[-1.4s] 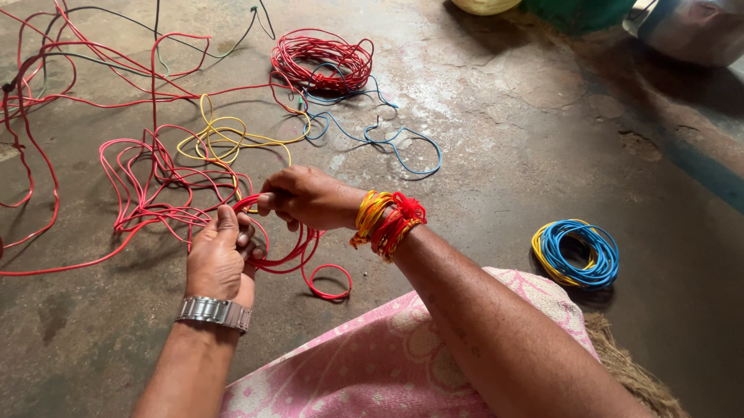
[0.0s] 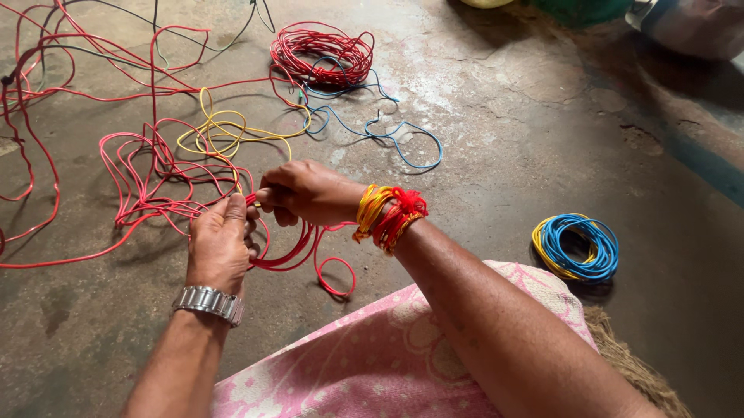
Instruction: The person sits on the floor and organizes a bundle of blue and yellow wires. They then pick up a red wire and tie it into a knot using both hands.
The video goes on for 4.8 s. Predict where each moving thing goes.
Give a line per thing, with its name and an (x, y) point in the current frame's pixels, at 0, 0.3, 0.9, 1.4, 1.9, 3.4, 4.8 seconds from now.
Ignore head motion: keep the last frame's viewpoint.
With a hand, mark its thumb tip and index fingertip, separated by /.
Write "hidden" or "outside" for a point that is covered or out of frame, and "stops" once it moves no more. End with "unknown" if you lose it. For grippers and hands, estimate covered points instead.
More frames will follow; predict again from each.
left hand: (240, 193)/(259, 212) (228, 193)/(248, 213) (227, 195)/(252, 213) (248, 196)/(274, 218) (238, 195)/(258, 215) (244, 200)/(269, 219) (225, 200)/(248, 220)
right hand: (258, 195)/(277, 209) (259, 193)/(275, 206) (282, 193)/(280, 197) (266, 200)/(276, 211) (264, 195)/(271, 204) (273, 197)/(277, 207) (259, 200)/(275, 211)

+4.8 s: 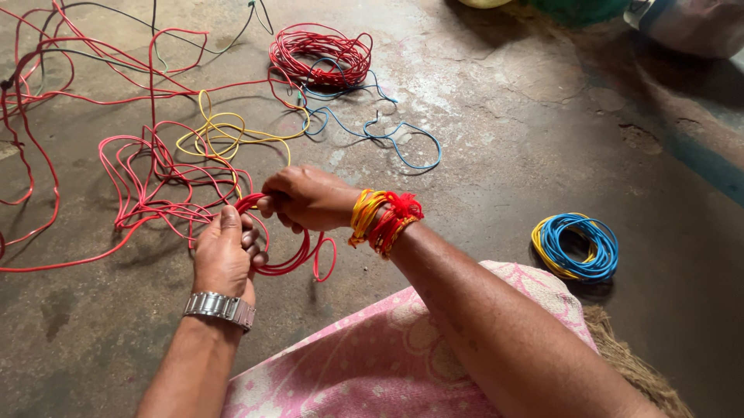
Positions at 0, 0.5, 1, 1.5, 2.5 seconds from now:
left hand: (225, 203)/(248, 223) (242, 203)/(273, 220) (249, 204)/(272, 227) (234, 199)/(250, 231) (248, 203)/(266, 218)
right hand: (259, 203)/(274, 214) (277, 209)/(283, 219) (274, 218)/(278, 224) (268, 213)/(277, 219) (279, 210)/(285, 216)

